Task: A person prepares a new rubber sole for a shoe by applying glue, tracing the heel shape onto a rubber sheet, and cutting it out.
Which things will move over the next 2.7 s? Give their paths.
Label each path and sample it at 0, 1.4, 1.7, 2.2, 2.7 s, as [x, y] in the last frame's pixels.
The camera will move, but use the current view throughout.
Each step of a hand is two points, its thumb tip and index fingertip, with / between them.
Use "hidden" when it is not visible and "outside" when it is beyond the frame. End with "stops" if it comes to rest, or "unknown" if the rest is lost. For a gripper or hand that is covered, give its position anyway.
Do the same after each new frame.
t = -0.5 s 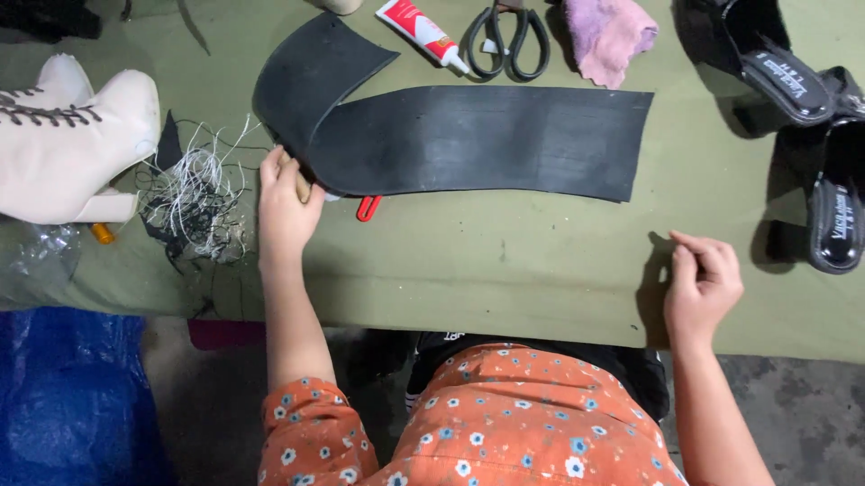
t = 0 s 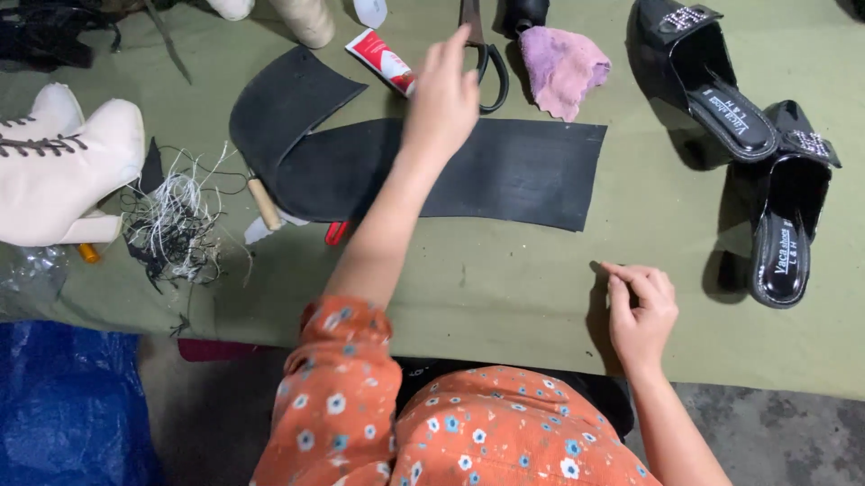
dark-handled scissors: [477, 43] [438, 19] [373, 215] [450, 311] [473, 279]
left hand: [468, 73]/[461, 30] [446, 34]/[436, 28] [387, 243]/[407, 213] [438, 357]/[458, 307] [465, 332]/[468, 267]
right hand: [619, 277]/[605, 269] [606, 201]/[613, 184] [569, 215]/[570, 188] [526, 166]/[533, 157] [535, 177]/[532, 166]

